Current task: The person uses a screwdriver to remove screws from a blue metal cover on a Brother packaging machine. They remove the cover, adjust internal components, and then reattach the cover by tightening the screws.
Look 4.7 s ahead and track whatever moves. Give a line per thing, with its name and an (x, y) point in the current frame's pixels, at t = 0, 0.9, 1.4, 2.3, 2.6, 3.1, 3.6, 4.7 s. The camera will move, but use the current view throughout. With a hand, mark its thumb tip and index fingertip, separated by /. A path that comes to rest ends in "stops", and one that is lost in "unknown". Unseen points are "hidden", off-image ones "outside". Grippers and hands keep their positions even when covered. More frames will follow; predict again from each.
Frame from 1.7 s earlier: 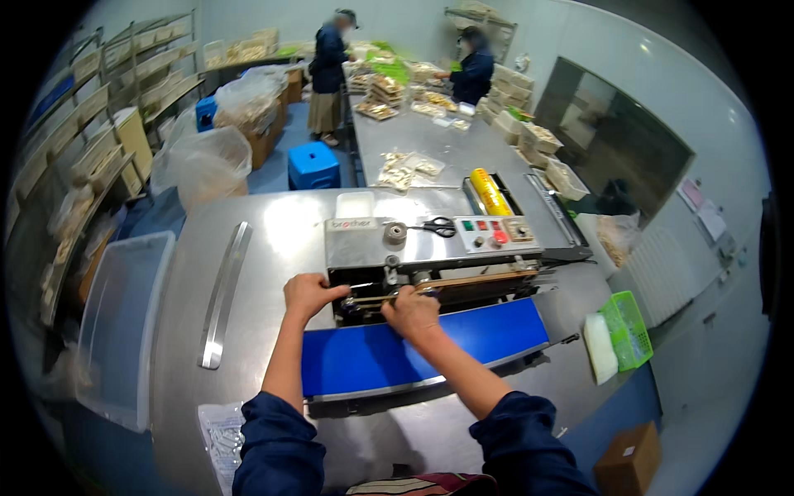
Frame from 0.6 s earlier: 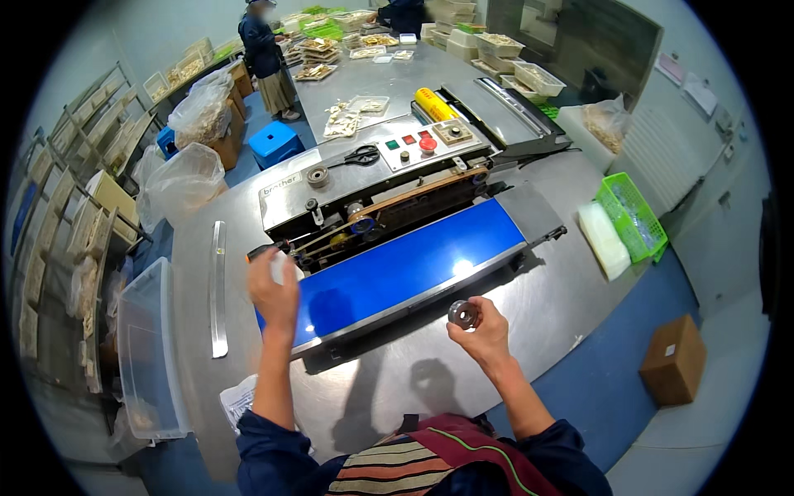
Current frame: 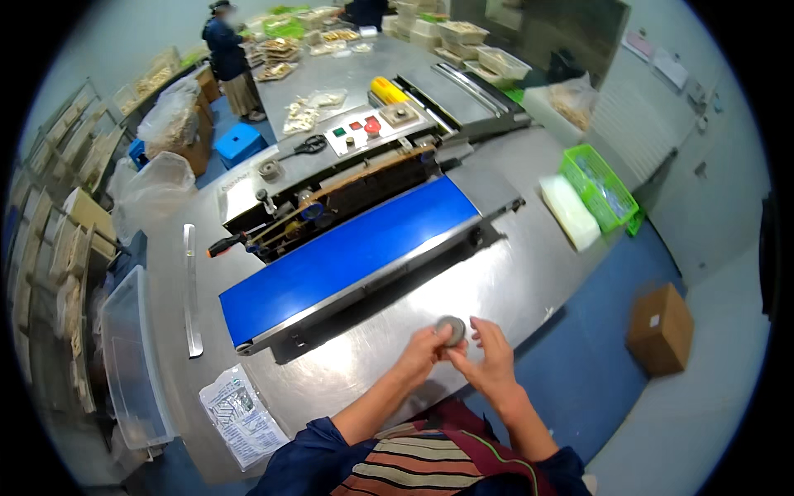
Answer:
black and orange screwdriver: (226, 246) (226, 246) (226, 246) (226, 246) (226, 246) (226, 246) (226, 246) (252, 237)
silver metal wheel: (449, 330) (353, 169) (315, 154) (288, 165) stops
metal wheel with ringed hub: (269, 170) (269, 170) (269, 170) (350, 263) (436, 274) (417, 274) (302, 304) (316, 247)
left hand: (450, 328)/(463, 334) (375, 357)/(379, 354) (296, 379)/(302, 376) (282, 261)/(279, 254) (312, 159)/(293, 160) (259, 176)/(249, 176) (296, 302)/(314, 308) (245, 247)/(240, 241)
right hand: (454, 353)/(471, 323) (356, 182)/(355, 156) (308, 163)/(314, 142) (348, 273)/(363, 256) (429, 284)/(445, 272) (413, 285)/(425, 268) (306, 318)/(306, 286) (310, 255)/(324, 245)

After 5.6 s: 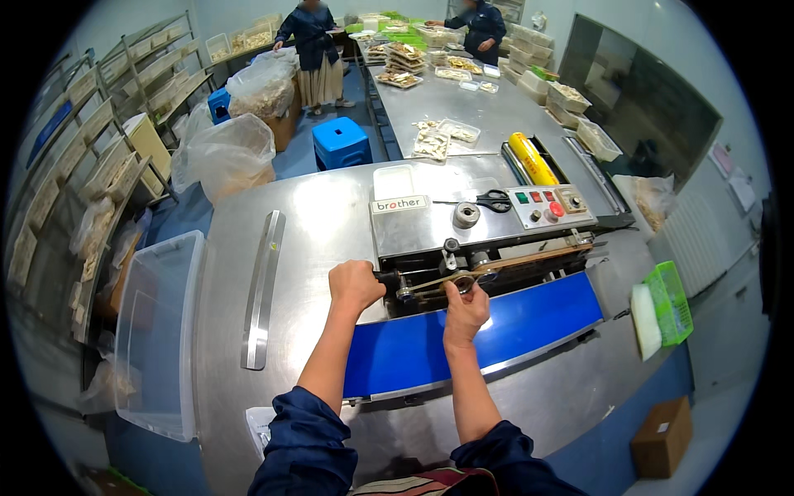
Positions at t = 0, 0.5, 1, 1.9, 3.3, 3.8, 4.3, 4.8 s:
black and orange screwdriver: (383, 279) (383, 279) (385, 280) (384, 278) (575, 418) (584, 411) stops
left hand: (373, 281)/(367, 282) (373, 282)/(368, 281) (372, 285)/(367, 281) (371, 284)/(367, 283) (507, 385)/(502, 379) (483, 203)/(476, 202) (479, 206)/(472, 204) (511, 220)/(509, 224)
right hand: (450, 286)/(468, 283) (451, 286)/(466, 284) (445, 284)/(461, 287) (439, 280)/(456, 287) (578, 401)/(573, 406) stops

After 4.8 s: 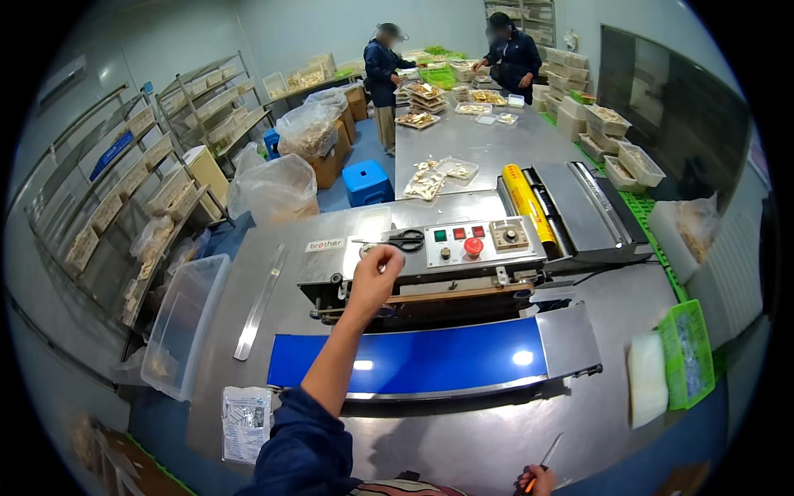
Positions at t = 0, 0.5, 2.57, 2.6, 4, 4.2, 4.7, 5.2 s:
black and orange screwdriver: (536, 476) (408, 450) (368, 379) (368, 379) (369, 374) (371, 374) (374, 373) (373, 366)
small screw with washer: hidden (361, 385) (373, 313) (374, 313) (377, 313) (378, 312) hidden hidden
left hand: (397, 259)/(397, 263) (358, 381)/(363, 380) (368, 312)/(376, 311) (368, 311)/(376, 310) (375, 310)/(382, 312) (375, 311)/(381, 311) (376, 321)/(388, 323) (378, 332)/(386, 333)
right hand: (532, 467)/(529, 469) (403, 461)/(411, 435) (363, 366)/(369, 356) (363, 365)/(369, 355) (365, 359)/(368, 351) (366, 359)/(368, 351) (377, 351)/(366, 350) (375, 363)/(367, 369)

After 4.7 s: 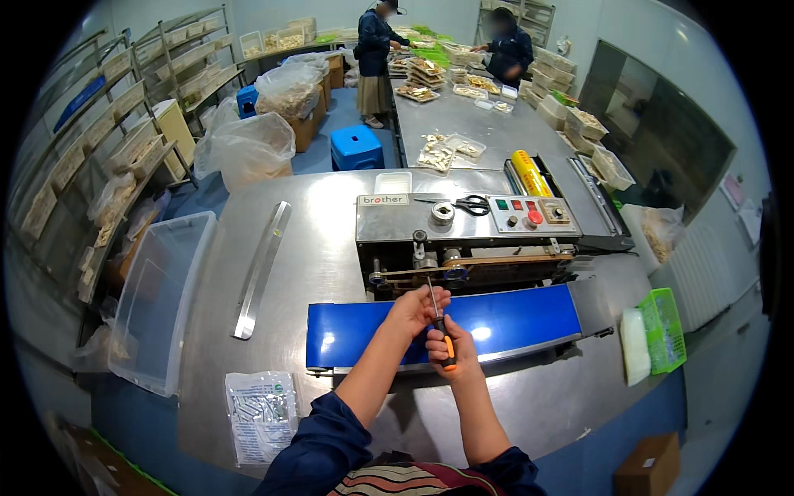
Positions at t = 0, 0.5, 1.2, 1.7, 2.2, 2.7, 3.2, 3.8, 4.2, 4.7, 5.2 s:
black and orange screwdriver: (444, 337) (440, 330) (440, 331) (441, 327) (445, 333) (445, 332) (447, 329) (445, 331) (437, 334) (429, 326) (438, 338)
left hand: (428, 284)/(439, 287) (438, 296)/(442, 297) (444, 314)/(441, 315) (448, 314)/(444, 320) (450, 318)/(447, 317) (444, 321)/(447, 319) (448, 319)/(450, 314) (445, 319)/(444, 315) (364, 215)/(340, 204) (370, 219)/(352, 209) (369, 224)/(353, 212)
right hand: (447, 314)/(433, 314) (444, 327)/(431, 334) (445, 323)/(437, 328) (452, 324)/(447, 330) (457, 325)/(448, 330) (454, 323)/(443, 329) (465, 324)/(451, 326) (443, 330)/(448, 324) (434, 338)/(443, 327) (427, 327)/(428, 326) (438, 326)/(437, 318)

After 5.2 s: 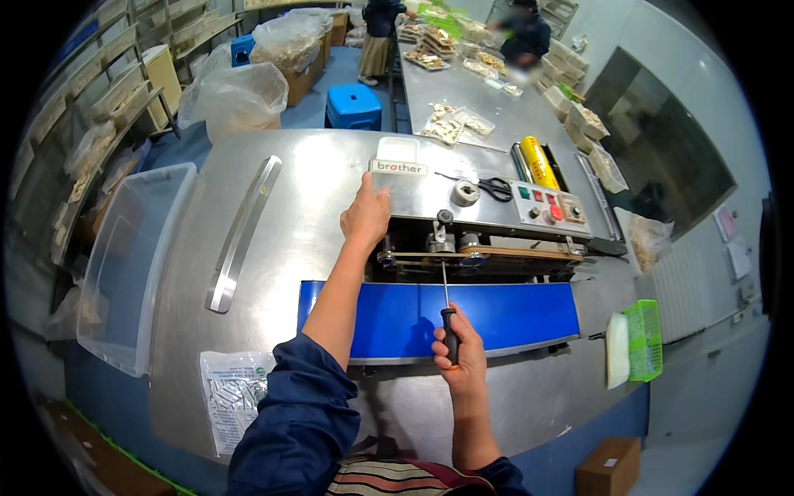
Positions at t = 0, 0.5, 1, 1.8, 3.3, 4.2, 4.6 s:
black and orange screwdriver: (449, 327) (430, 417) (429, 425) (431, 430) (625, 305) (595, 278) (586, 260)
long steel and blue machine cover: (243, 232) (243, 232) (243, 232) (258, 227) (531, 321) (494, 255) (495, 247)
left hand: (384, 191)/(365, 175) (424, 293)/(443, 271) (426, 278)/(440, 253) (220, 277)/(225, 277) (405, 333)/(402, 314) (394, 235)/(360, 210) (377, 228)/(351, 209)
right hand: (452, 316)/(448, 304) (427, 420)/(424, 410) (426, 428)/(425, 427) (427, 427)/(429, 429) (616, 298)/(613, 298) (587, 264)/(585, 267) (575, 254)/(574, 260)

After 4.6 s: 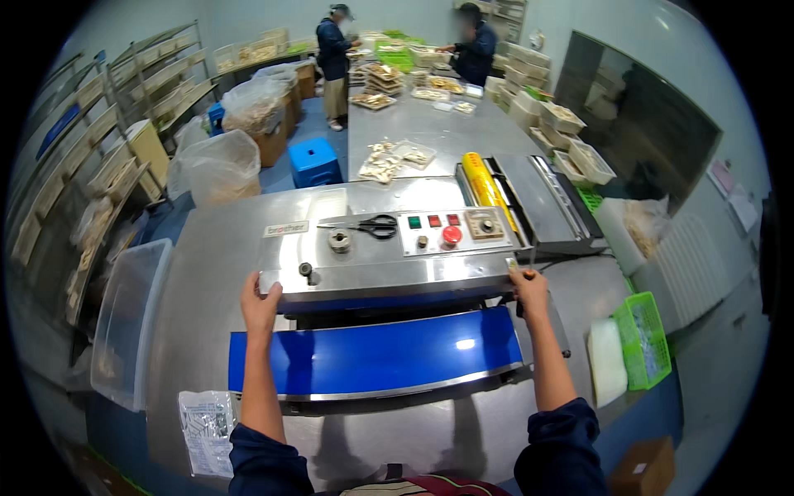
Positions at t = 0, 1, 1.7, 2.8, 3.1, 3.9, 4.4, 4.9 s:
black and orange screwdriver: (528, 274) (532, 276) (541, 275) (497, 431) (492, 431) (460, 417) (407, 434) (342, 410)
small silver screw: hidden hidden hidden hidden hidden (405, 370) (362, 388) (318, 352)
left hand: (278, 286)/(260, 271) (285, 295)/(261, 276) (287, 291)/(261, 275) (388, 234)/(386, 231) (384, 225)/(383, 221) (394, 367)/(394, 357) (354, 380)/(359, 371) (309, 344)/(312, 342)
right hand: (512, 271)/(515, 277) (514, 267)/(519, 280) (525, 266)/(530, 277) (479, 433)/(484, 435) (475, 434)/(480, 436) (460, 434)/(459, 407) (409, 452)/(405, 425) (342, 428)/(351, 402)

